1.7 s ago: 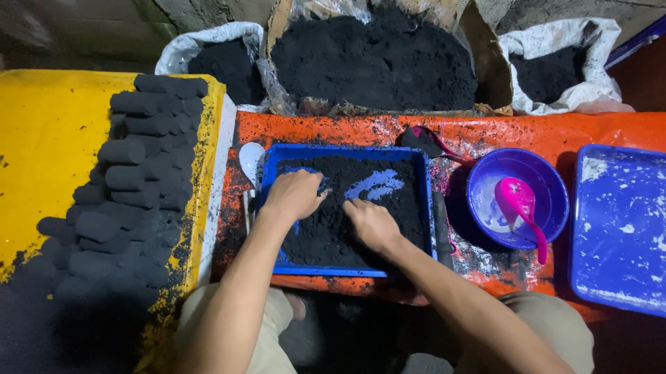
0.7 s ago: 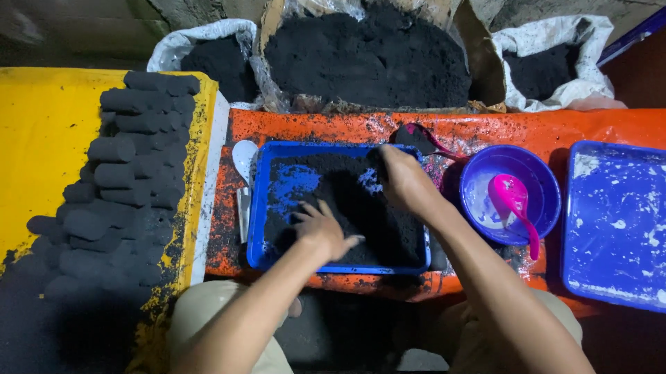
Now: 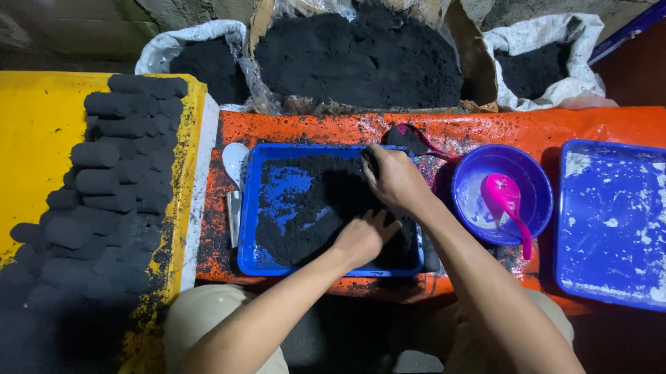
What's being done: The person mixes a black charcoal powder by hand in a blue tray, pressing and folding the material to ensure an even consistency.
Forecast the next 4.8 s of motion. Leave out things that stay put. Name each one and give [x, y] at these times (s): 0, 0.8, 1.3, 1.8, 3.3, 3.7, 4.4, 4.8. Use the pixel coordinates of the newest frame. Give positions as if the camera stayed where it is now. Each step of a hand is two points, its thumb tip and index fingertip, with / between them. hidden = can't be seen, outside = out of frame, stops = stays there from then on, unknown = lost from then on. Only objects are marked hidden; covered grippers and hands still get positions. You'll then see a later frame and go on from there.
left hand: [385, 236]/[395, 224] [328, 185]/[330, 164] [312, 181]/[312, 151] [326, 173]/[318, 181] [362, 218]/[353, 218] [343, 189]/[342, 179] [319, 183]/[321, 168] [318, 177]/[314, 167]
right hand: [366, 168]/[368, 160] [356, 169]/[368, 180] [371, 195]/[367, 177] [328, 243]/[323, 216] [373, 164]/[379, 171] [378, 183]/[380, 174] [355, 203]/[368, 173] [326, 230]/[321, 205]

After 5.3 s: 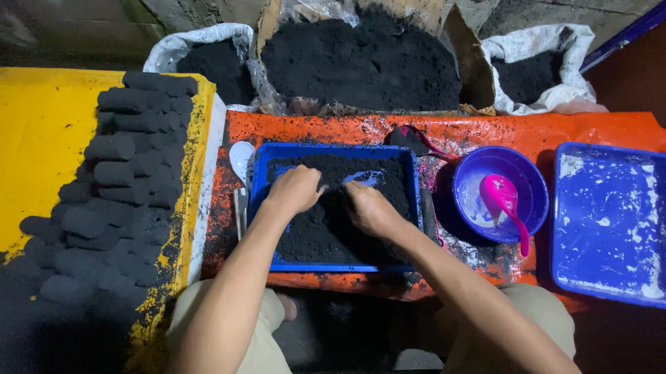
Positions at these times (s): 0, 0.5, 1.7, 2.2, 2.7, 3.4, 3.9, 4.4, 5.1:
left hand: [316, 191]/[314, 189] [317, 181]/[314, 165] [320, 198]/[311, 176] [389, 260]/[370, 196] [369, 224]/[367, 223] [345, 265]/[341, 193] [334, 232]/[346, 198] [329, 219]/[330, 204] [331, 195]/[326, 203]
right hand: [351, 212]/[350, 200] [362, 195]/[352, 174] [373, 195]/[364, 175] [389, 190]/[388, 182] [374, 208]/[388, 170] [346, 265]/[362, 191] [352, 238]/[349, 206] [365, 214]/[365, 199] [368, 188]/[370, 173]

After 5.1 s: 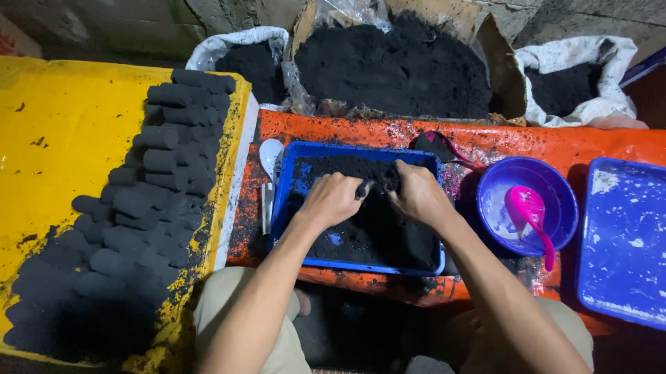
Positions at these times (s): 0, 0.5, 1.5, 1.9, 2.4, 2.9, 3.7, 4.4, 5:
left hand: [355, 195]/[350, 202] [347, 194]/[353, 171] [357, 174]/[356, 164] [339, 177]/[346, 159] [338, 179]/[349, 155] [334, 192]/[324, 171] [408, 250]/[418, 224] [357, 193]/[363, 166] [351, 185]/[359, 155]
right hand: [392, 190]/[394, 176] [389, 197]/[385, 172] [394, 171]/[400, 170] [393, 192]/[391, 168] [368, 201]/[374, 173] [350, 235]/[346, 217] [383, 178]/[384, 179] [395, 182]/[397, 171] [411, 190]/[403, 167]

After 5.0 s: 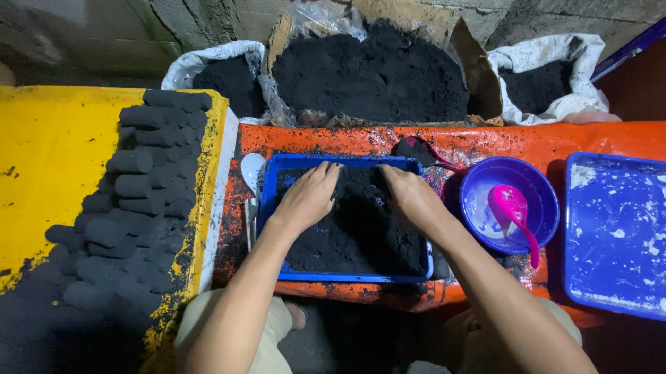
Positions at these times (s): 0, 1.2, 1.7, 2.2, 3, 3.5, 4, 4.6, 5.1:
left hand: [331, 197]/[337, 165] [330, 181]/[333, 169] [328, 189]/[327, 172] [375, 273]/[354, 214] [360, 222]/[350, 222] [334, 197]/[340, 174] [335, 184]/[337, 163] [334, 175]/[333, 158] [320, 190]/[313, 172]
right hand: [392, 197]/[383, 175] [362, 222]/[369, 189] [342, 245]/[335, 228] [368, 176]/[371, 169] [370, 183]/[372, 184] [377, 194]/[368, 168] [373, 187]/[371, 170] [360, 210]/[375, 181] [347, 228]/[339, 218]

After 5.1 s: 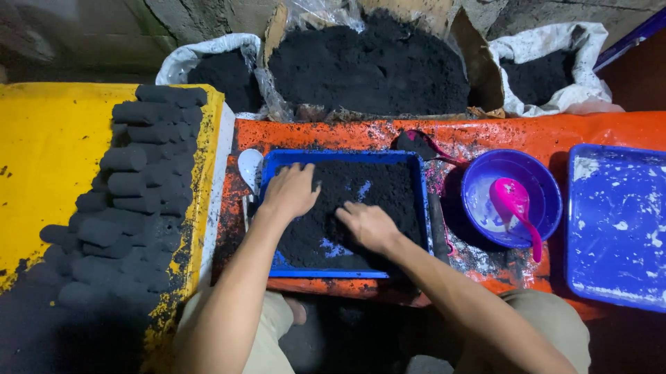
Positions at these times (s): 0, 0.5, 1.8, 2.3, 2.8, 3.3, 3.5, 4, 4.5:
left hand: [319, 186]/[311, 167] [350, 263]/[344, 194] [337, 186]/[334, 176] [356, 188]/[352, 176] [354, 186]/[349, 166] [341, 193]/[343, 164] [353, 183]/[348, 175] [349, 189]/[347, 175] [332, 183]/[337, 158]
right hand: [347, 224]/[339, 214] [355, 236]/[375, 187] [381, 178]/[379, 172] [394, 193]/[386, 169] [381, 195]/[373, 165] [387, 193]/[388, 183] [379, 181]/[384, 180] [393, 191]/[391, 172] [390, 185]/[386, 158]

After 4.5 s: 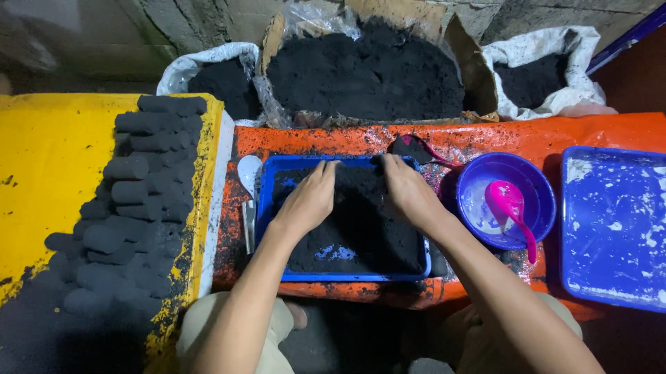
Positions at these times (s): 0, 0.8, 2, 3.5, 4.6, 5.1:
left hand: [329, 185]/[334, 161] [321, 191]/[329, 169] [371, 265]/[341, 204] [340, 195]/[340, 167] [330, 188]/[336, 167] [332, 180]/[330, 183]
right hand: [386, 187]/[381, 161] [374, 190]/[374, 170] [361, 194]/[365, 185] [379, 186]/[378, 179] [369, 205]/[359, 170] [370, 193]/[372, 182]

